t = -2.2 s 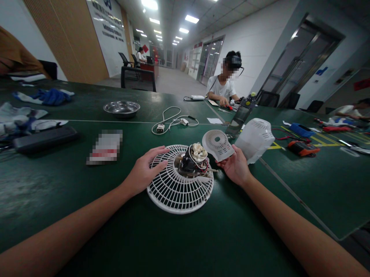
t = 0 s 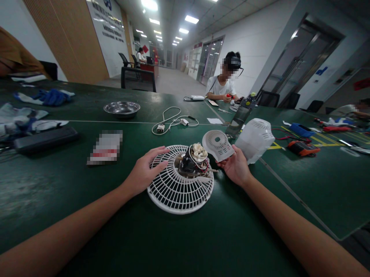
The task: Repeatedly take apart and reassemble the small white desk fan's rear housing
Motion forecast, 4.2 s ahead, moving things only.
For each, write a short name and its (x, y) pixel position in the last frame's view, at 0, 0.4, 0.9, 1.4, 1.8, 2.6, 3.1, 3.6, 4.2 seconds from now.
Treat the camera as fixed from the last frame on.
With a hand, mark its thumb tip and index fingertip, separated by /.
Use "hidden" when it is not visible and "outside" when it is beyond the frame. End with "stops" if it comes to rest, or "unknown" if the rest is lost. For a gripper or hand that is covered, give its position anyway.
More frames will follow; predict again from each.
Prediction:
white fan grille with motor: (180, 178) (181, 178) (181, 178) (180, 178) (180, 179) (180, 181) (173, 195) (171, 199) (169, 203)
white domed motor cover: (217, 145) (217, 145) (218, 145) (218, 144) (219, 144) (195, 158) (191, 167) (190, 171) (189, 174)
left hand: (167, 161)/(169, 149) (167, 161)/(169, 149) (167, 160)/(169, 149) (171, 165)/(170, 149) (170, 165)/(171, 150) (175, 170)/(175, 146) (180, 190)/(180, 160) (179, 193)/(181, 161) (177, 197)/(181, 163)
right hand: (231, 145)/(222, 147) (231, 145)/(222, 147) (231, 145)/(222, 147) (231, 145)/(221, 146) (232, 145)/(222, 146) (204, 175)/(209, 148) (202, 189)/(204, 152) (201, 193)/(203, 152) (198, 198)/(200, 152)

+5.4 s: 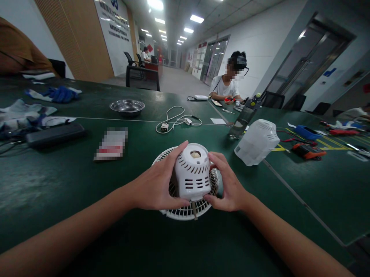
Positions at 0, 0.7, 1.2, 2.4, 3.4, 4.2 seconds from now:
white fan grille with motor: (185, 185) (185, 184) (185, 184) (191, 164) (191, 164) (185, 159)
white domed motor cover: (193, 172) (193, 173) (192, 174) (213, 141) (230, 143) (227, 146)
left hand: (185, 203)/(184, 140) (185, 203)/(189, 151) (182, 205)/(189, 155) (152, 142)/(159, 135) (173, 162)/(171, 160) (170, 159)/(168, 158)
right hand: (205, 198)/(208, 155) (204, 198)/(204, 159) (202, 200)/(203, 159) (218, 165)/(222, 141) (224, 154)/(235, 137) (246, 148)/(272, 135)

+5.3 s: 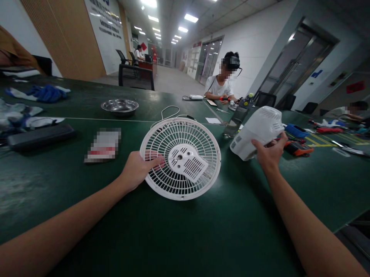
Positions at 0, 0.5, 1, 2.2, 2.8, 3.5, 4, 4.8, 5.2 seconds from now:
white fan grille with motor: (180, 158) (181, 159) (181, 159) (181, 159) (186, 167) (178, 175) (177, 175) (179, 177) (176, 182)
white domed motor cover: (220, 145) (220, 145) (220, 145) (220, 145) (220, 145) (211, 144) (213, 143) (205, 143) (202, 143)
large white fan body housing: hidden hidden (260, 131) (251, 139) stops
left hand: (165, 158)/(163, 158) (165, 158)/(164, 158) (165, 158)/(164, 158) (164, 157)/(163, 158) (151, 145)/(161, 152) (164, 153)/(163, 150) (163, 153)/(161, 148) (175, 173)/(176, 151) (181, 184)/(180, 151)

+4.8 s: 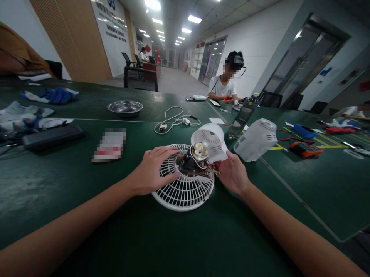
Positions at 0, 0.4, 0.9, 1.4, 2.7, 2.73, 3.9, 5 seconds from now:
white fan grille with motor: (183, 177) (180, 182) (180, 182) (179, 184) (178, 191) (178, 191) (178, 191) (185, 180)
white domed motor cover: (209, 143) (206, 144) (204, 145) (194, 159) (196, 164) (196, 164) (195, 165) (192, 165)
left hand: (179, 173)/(180, 152) (185, 184)/(184, 152) (186, 186)/(182, 154) (186, 184)/(181, 145) (185, 185)/(184, 161) (185, 185)/(184, 161) (186, 185)/(185, 160) (180, 182)/(182, 141)
right hand: (225, 150)/(211, 146) (222, 156)/(211, 146) (217, 165)/(214, 144) (202, 184)/(210, 148) (199, 187)/(203, 152) (199, 187)/(203, 152) (198, 188)/(202, 152) (204, 190)/(209, 153)

